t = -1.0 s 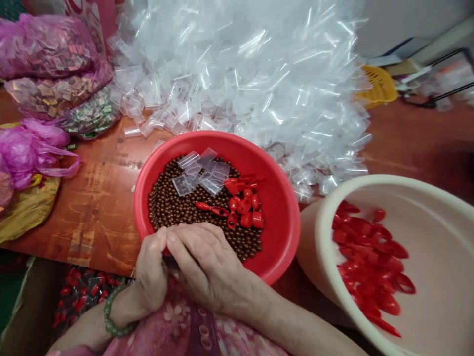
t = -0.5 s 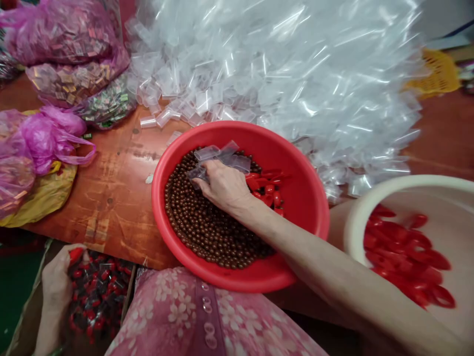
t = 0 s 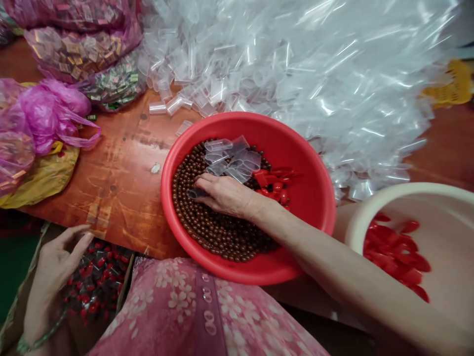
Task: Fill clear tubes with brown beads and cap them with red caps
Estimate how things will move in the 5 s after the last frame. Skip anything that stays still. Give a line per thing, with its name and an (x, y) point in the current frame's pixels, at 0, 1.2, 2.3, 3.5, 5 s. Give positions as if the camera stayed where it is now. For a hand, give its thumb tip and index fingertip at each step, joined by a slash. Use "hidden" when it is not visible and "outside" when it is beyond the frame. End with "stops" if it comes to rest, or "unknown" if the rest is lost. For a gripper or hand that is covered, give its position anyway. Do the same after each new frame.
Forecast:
clear plastic tube: (197, 194) hidden (210, 194) (220, 199) (219, 197)
left hand: (98, 232)/(95, 224) (187, 196)/(195, 180) (220, 205)/(226, 177) (232, 208)/(237, 201) (240, 213)/(235, 192)
right hand: (199, 198)/(196, 191) (211, 215)/(204, 213) (217, 205)/(208, 203) (237, 210)/(241, 211) (247, 178)/(238, 161)

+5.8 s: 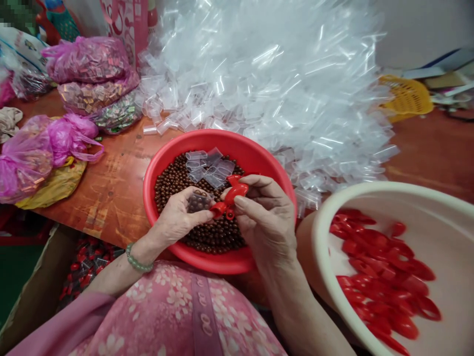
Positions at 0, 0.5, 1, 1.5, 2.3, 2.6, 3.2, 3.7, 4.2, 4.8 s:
clear plastic tube: (199, 203) (207, 207) (209, 204) (204, 203) (197, 197) (190, 193) (184, 191) stops
red plastic cap: (221, 209) (220, 215) (214, 216) (223, 210) (218, 177) (207, 173) (186, 175) (203, 177) (209, 177) (189, 177)
left hand: (222, 215)/(212, 202) (205, 214)/(214, 209) (202, 209)/(212, 206) (207, 209)/(211, 201) (209, 201)/(211, 199) (201, 197)/(203, 196) (196, 205)/(196, 193) (198, 200)/(198, 194) (197, 199)/(201, 191) (194, 195)/(195, 198)
right hand: (234, 193)/(240, 184) (218, 206)/(213, 202) (215, 207)/(223, 203) (223, 210)/(228, 203) (222, 184)/(222, 166) (213, 177)/(209, 162) (192, 178)/(183, 166) (209, 182)/(198, 170) (214, 181)/(203, 171) (193, 179)/(189, 171)

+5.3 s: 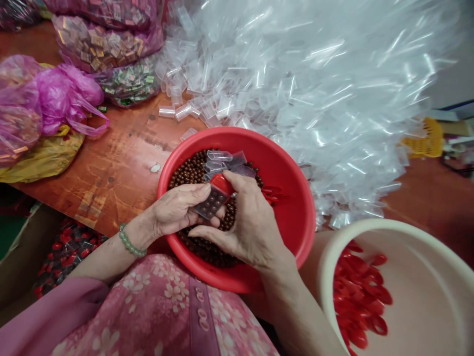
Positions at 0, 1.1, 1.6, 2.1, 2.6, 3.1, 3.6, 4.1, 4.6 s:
clear plastic tube: hidden hidden hidden hidden (207, 162) (206, 171) (205, 182) (203, 198) (232, 182)
left hand: (219, 187)/(221, 206) (167, 215)/(165, 227) unknown
right hand: (194, 218)/(218, 175) (179, 239)/(167, 213) (256, 225)/(237, 218) (236, 196)/(230, 192) (209, 168)/(202, 165) (208, 168)/(201, 174) (193, 212)/(181, 212) (199, 212)/(197, 200) (221, 197)/(220, 175)

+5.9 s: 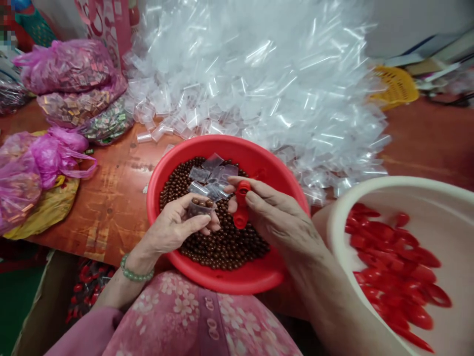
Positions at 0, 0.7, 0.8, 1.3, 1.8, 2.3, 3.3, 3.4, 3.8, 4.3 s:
clear plastic tube: (200, 209) (195, 212) (194, 211) (196, 211) (197, 212) (194, 212) (183, 213) (186, 213) (187, 219) (190, 217)
red plastic cap: (243, 191) (206, 210) (206, 208) (201, 198) (206, 201) (217, 199) (188, 204) (190, 204) (193, 204) (196, 205)
left hand: (216, 217)/(212, 209) (218, 223)/(214, 214) (217, 221)/(216, 211) (212, 221)/(216, 212) (212, 222)/(212, 217) (211, 226)/(209, 215) (199, 212)/(198, 217) (203, 213)/(202, 215) (189, 194)/(202, 215) (191, 192)/(202, 217)
right hand: (244, 193)/(227, 179) (209, 206)/(196, 202) (202, 214)/(194, 197) (202, 197)/(199, 198) (209, 202)/(207, 205) (217, 198)/(215, 195) (189, 227)/(183, 199) (193, 223)/(184, 200) (199, 216)/(185, 204) (199, 205)/(201, 188)

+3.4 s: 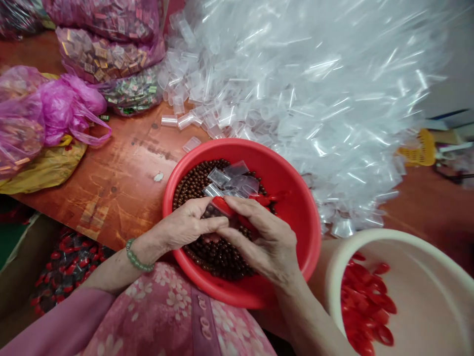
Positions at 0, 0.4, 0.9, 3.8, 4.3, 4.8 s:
clear plastic tube: hidden hidden hidden (200, 195) (201, 207) (203, 220)
left hand: (241, 221)/(230, 220) (230, 196)/(228, 221) (234, 194)/(228, 223) unknown
right hand: (218, 226)/(221, 200) (227, 221)/(220, 205) (233, 210)/(242, 193) (205, 198)/(198, 191) (198, 198)/(191, 202) (203, 232)/(191, 220)

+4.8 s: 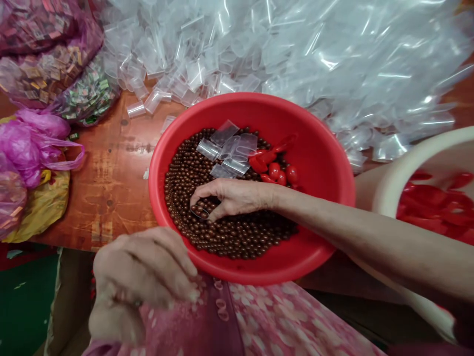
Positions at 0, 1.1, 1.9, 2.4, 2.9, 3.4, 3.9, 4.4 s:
clear plastic tube: (202, 208) (215, 210) (209, 204) (217, 200) (226, 205) (221, 212) (221, 215) (229, 216)
bunch of red plastic caps: hidden hidden (294, 192) (272, 181) (268, 182) (267, 201) (267, 222) (275, 210)
left hand: (150, 326)/(177, 296) (235, 219)/(229, 212) (232, 214)/(226, 202) (236, 211)/(240, 203) (246, 215)/(245, 205) (250, 223)/(236, 209) (247, 229)/(237, 211) (248, 230)/(251, 218)
right hand: (207, 221)/(190, 211) (228, 225)/(217, 200) (266, 186)/(259, 177) (271, 192)/(273, 186) (270, 199)/(264, 165) (250, 220)/(255, 208) (250, 229)/(251, 223) (258, 213)/(260, 197)

